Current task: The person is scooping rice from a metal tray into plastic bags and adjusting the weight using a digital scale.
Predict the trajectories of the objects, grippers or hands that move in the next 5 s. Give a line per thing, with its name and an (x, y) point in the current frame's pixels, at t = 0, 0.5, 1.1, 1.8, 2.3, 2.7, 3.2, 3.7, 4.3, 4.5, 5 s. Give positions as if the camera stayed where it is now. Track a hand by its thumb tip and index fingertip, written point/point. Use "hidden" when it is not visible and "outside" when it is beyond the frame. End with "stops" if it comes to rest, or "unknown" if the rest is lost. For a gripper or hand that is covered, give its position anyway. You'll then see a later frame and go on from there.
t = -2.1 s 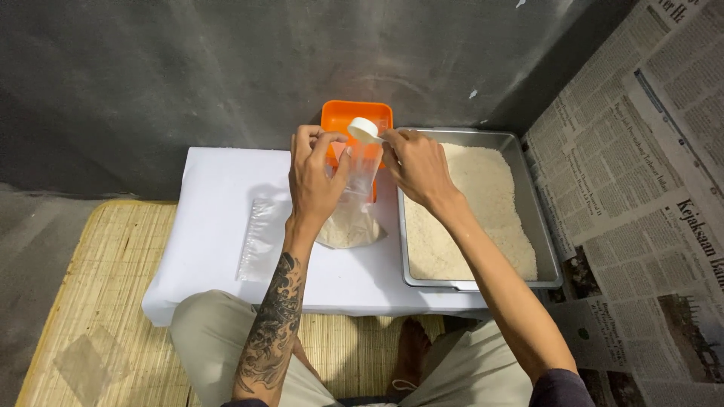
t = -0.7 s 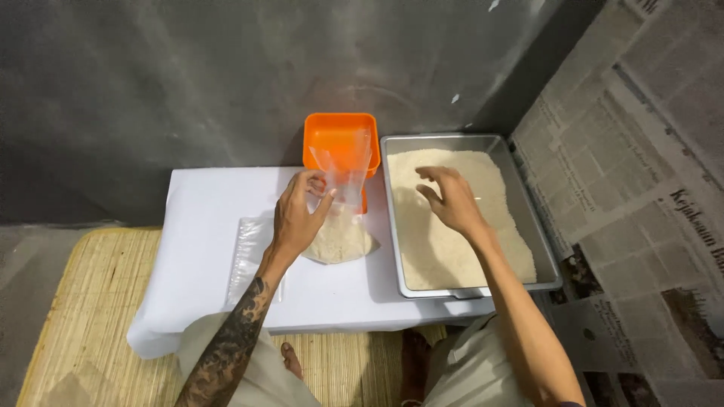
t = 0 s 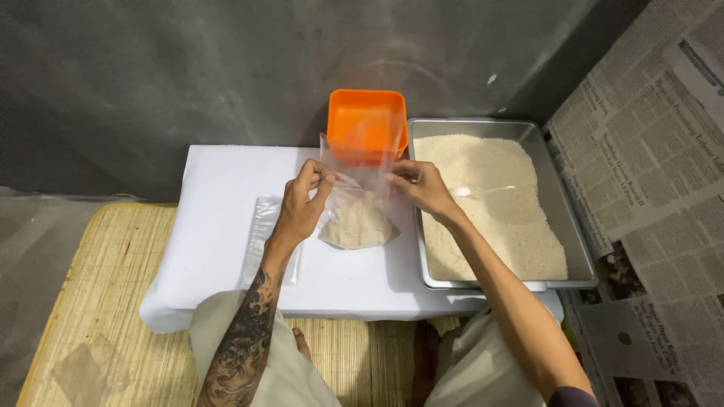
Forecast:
clear plastic bag of rice: (359, 199) (355, 200) (353, 201) (353, 196) (353, 196) (355, 193) (345, 161) (356, 160) (355, 144) (336, 139) (355, 166)
left hand: (331, 177)/(330, 180) (321, 178)/(322, 180) (315, 177)/(317, 171) (309, 170)/(315, 169) (309, 188)/(311, 169) (313, 181)/(321, 180) (337, 108)/(344, 109) (340, 97)/(348, 102) (263, 112)/(281, 119) (268, 152)/(289, 145) (356, 224)/(348, 169)
right hand: (387, 180)/(385, 172) (375, 177)/(382, 166) (397, 177)/(392, 160) (404, 179)/(403, 176) (405, 178)/(405, 178) (408, 175)/(408, 174) (384, 240)/(374, 174) (379, 233)/(366, 182) (386, 146)/(380, 145) (386, 142)/(377, 145) (406, 131)/(396, 138)

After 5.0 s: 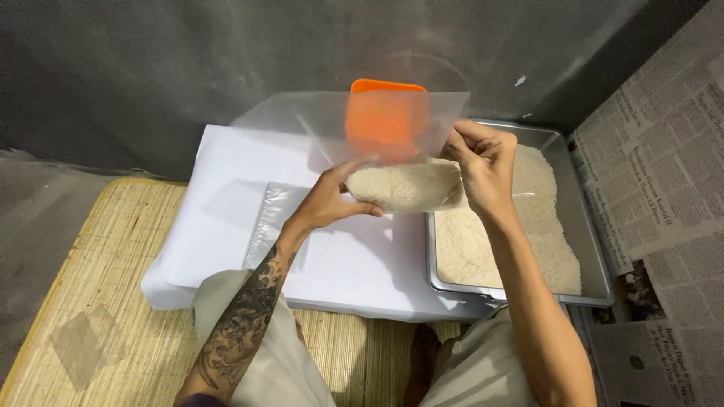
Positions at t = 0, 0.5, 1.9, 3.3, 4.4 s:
clear plastic bag of rice: (385, 156) (401, 160) (372, 197) (378, 187) (380, 185)
left hand: (378, 216)/(375, 159) (385, 224)/(381, 152) (334, 177)/(349, 168) (380, 138)/(381, 143) (365, 123)/(367, 117)
right hand: (444, 123)/(434, 129) (438, 119)/(428, 124) (426, 173)/(414, 167) (409, 147)/(406, 185) (428, 137)/(426, 156)

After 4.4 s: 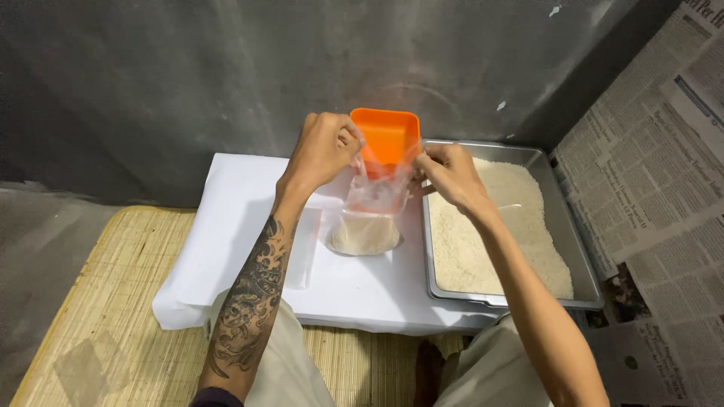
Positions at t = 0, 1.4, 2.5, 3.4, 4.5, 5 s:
white plastic measuring scoop: (505, 207) (505, 207) (505, 207) (505, 207) (480, 212) (487, 201)
left hand: (356, 148)/(358, 143) (369, 166)/(369, 141) (364, 156)/(360, 161) (360, 170)/(343, 171) (454, 207)/(460, 203) (447, 210)/(455, 204)
right hand: (413, 159)/(413, 176) (416, 150)/(410, 144) (420, 172)/(408, 155) (414, 198)/(401, 140) (498, 221)/(494, 223) (511, 217)/(503, 209)

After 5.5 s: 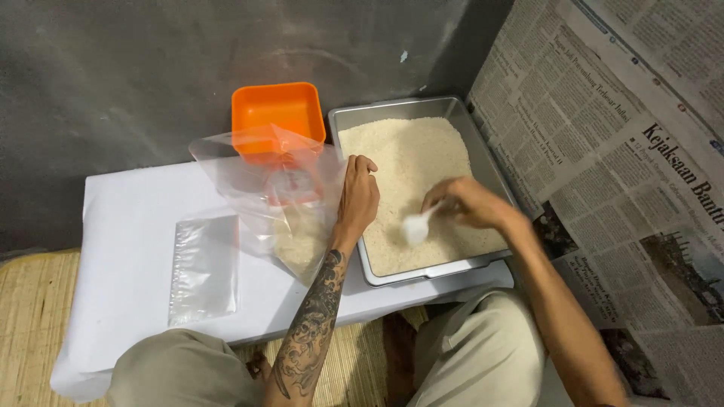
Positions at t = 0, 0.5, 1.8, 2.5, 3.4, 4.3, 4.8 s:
white plastic measuring scoop: (422, 222) (435, 168) (430, 144) (419, 157) (434, 162) (442, 171) (436, 171)
right hand: (434, 214)/(426, 211) (451, 170)/(444, 163) (442, 148)/(435, 161) (436, 163)/(426, 169) (451, 171)/(443, 166) (454, 174)/(450, 166) (450, 175)/(444, 177)

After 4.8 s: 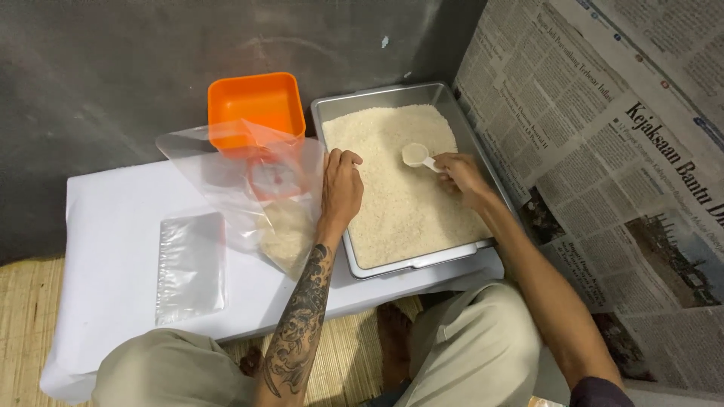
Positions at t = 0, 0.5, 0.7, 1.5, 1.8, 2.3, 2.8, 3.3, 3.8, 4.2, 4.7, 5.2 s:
white plastic measuring scoop: (424, 159) (423, 155) (418, 148) (289, 110) (263, 125) (261, 126) (372, 75) (417, 148) (410, 159) (404, 153) (354, 93) (265, 118)
left hand: (351, 171)/(360, 166) (356, 171)/(361, 167) (374, 182)/(378, 165) (248, 156)/(232, 118) (252, 166)/(230, 110) (250, 159)/(227, 111) (331, 192)/(333, 170) (360, 165)/(359, 154) (376, 159)/(378, 153) (393, 162)/(392, 159) (234, 123)/(231, 123) (233, 153)/(225, 120)
right hand: (438, 163)/(432, 166) (437, 159)/(431, 158) (433, 154)/(424, 154) (315, 107)/(298, 118) (291, 123)/(282, 124) (291, 137)/(285, 127) (392, 96)/(380, 91) (429, 145)/(429, 158) (416, 154)/(413, 153) (417, 145)/(411, 150) (374, 101)/(358, 107) (289, 120)/(281, 125)

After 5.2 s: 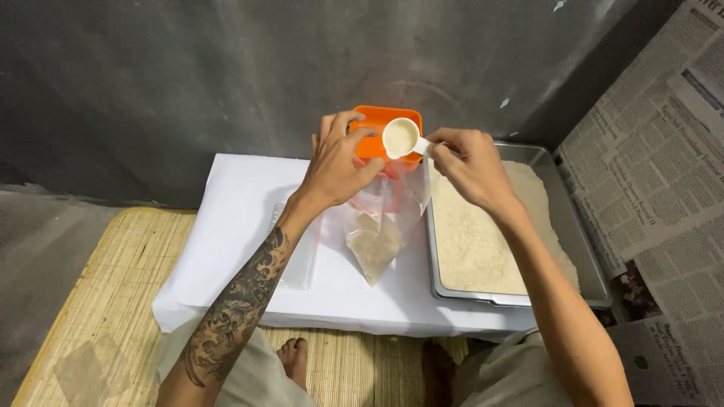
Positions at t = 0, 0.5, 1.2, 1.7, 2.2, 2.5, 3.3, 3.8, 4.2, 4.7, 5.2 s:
white plastic measuring scoop: (414, 142) (399, 150) (450, 115) (537, 206) (518, 216) (522, 215) (519, 202) (506, 160) (426, 135) (406, 144) (401, 146)
left hand: (378, 163)/(375, 138) (380, 169)/(373, 134) (392, 143)/(397, 110) (476, 203)/(476, 198) (456, 206)/(459, 204) (456, 206)/(460, 203) (458, 206)/(461, 201) (416, 135)/(420, 130) (385, 166)/(379, 139) (388, 170)/(378, 133) (388, 172)/(379, 133)
right hand: (435, 148)/(422, 151) (423, 163)/(418, 158) (477, 145)/(465, 132) (549, 217)/(547, 218) (527, 228)/(526, 229) (537, 213)/(530, 224) (528, 207)/(524, 211) (523, 169)/(512, 177) (449, 140)/(431, 146) (430, 153)/(427, 147) (426, 157)/(420, 155)

